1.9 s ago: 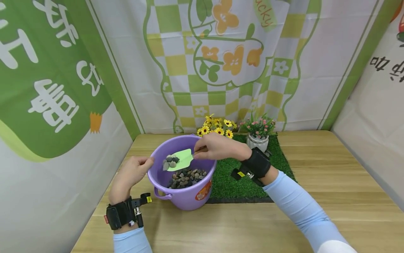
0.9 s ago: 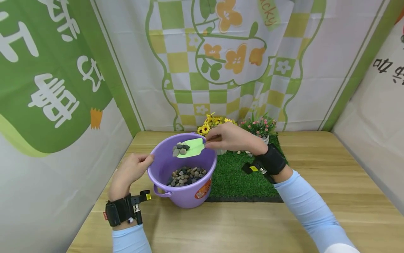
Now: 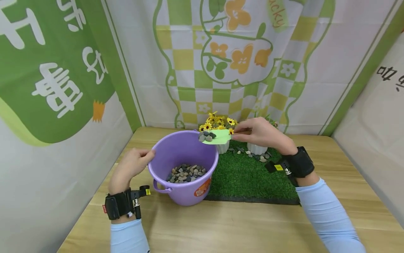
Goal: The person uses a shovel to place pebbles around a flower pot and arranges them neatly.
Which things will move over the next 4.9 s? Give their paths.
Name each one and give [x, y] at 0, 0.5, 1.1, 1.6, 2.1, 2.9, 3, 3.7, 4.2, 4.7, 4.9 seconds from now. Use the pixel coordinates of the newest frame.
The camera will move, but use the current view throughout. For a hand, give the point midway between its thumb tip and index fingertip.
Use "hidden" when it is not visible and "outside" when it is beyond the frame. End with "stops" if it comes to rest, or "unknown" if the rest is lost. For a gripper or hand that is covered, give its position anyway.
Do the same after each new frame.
small light green shovel: [221, 136] [232, 136] [236, 139] [240, 143] [241, 148] [238, 154] stops
scoop of pebbles: [207, 136] [218, 135] [222, 138] [226, 141] [228, 146] [227, 153] stops
right hand: [227, 138] [237, 137] [242, 140] [244, 143] [245, 148] [241, 155] stops

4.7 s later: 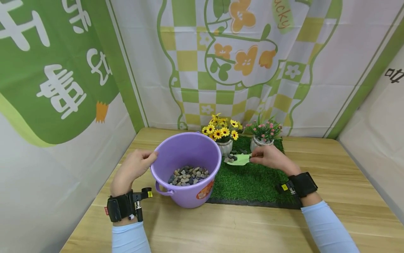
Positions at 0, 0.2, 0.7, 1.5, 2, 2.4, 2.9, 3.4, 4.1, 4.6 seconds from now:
small light green shovel: [242, 160] [243, 159] [245, 157] [249, 154] [255, 147] [255, 149] [256, 149] [255, 147] [249, 144] [246, 136]
right hand: [244, 159] [245, 159] [248, 157] [252, 154] [259, 148] [259, 149] [262, 149] [263, 148] [259, 144] [255, 136]

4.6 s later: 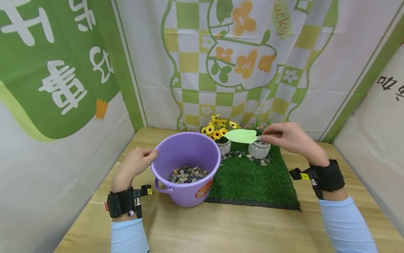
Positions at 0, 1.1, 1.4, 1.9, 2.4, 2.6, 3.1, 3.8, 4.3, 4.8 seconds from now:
small light green shovel: [246, 136] [235, 127] [227, 131] [223, 132] [214, 141] [210, 144] [203, 148] [199, 156] [196, 159] [197, 160]
right hand: [254, 137] [246, 128] [237, 130] [233, 131] [222, 139] [218, 141] [211, 144] [205, 151] [200, 154] [199, 154]

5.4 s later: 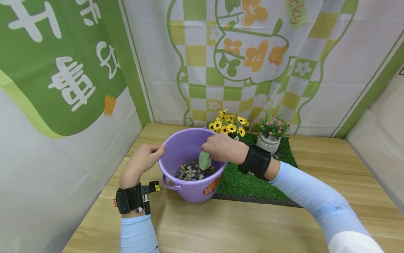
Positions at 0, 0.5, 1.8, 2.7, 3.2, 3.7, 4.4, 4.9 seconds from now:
small light green shovel: [205, 159] [204, 159] [198, 168] [188, 167] [188, 164] [189, 162] [190, 160] [192, 157]
scoop of pebbles: hidden hidden hidden [177, 170] [175, 168] [175, 166] [176, 163] [177, 160]
right hand: [206, 152] [202, 154] [196, 165] [191, 164] [193, 161] [195, 159] [197, 157] [200, 155]

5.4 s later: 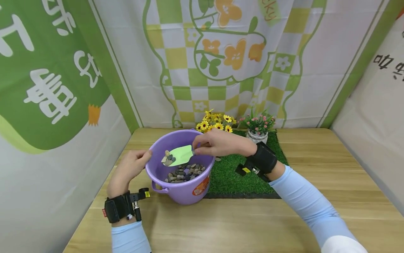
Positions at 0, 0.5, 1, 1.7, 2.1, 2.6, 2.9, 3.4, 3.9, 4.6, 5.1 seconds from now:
small light green shovel: [182, 155] [188, 148] [201, 139] [225, 131] [233, 136] [233, 142] [233, 145] [232, 148] [230, 151] [227, 152] [231, 152]
scoop of pebbles: [168, 159] [173, 153] [187, 141] [211, 131] [219, 136] [221, 143] [221, 146] [220, 149] [219, 152] stops
right hand: [190, 152] [195, 146] [209, 139] [232, 132] [239, 136] [238, 142] [238, 145] [235, 147] [232, 150] [229, 151] [235, 151]

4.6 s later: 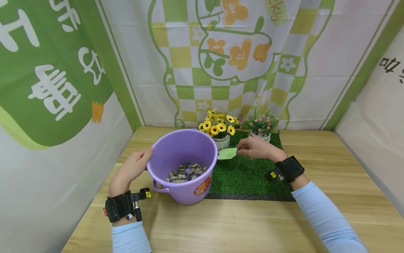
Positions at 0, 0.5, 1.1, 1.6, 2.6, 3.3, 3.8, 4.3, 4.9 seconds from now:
small light green shovel: [229, 153] [234, 153] [238, 154] [251, 152] [251, 147] [265, 146] [279, 148] [286, 149] [297, 146]
right hand: [231, 152] [238, 152] [241, 152] [254, 152] [257, 150] [270, 151] [283, 154] [288, 154] [297, 150]

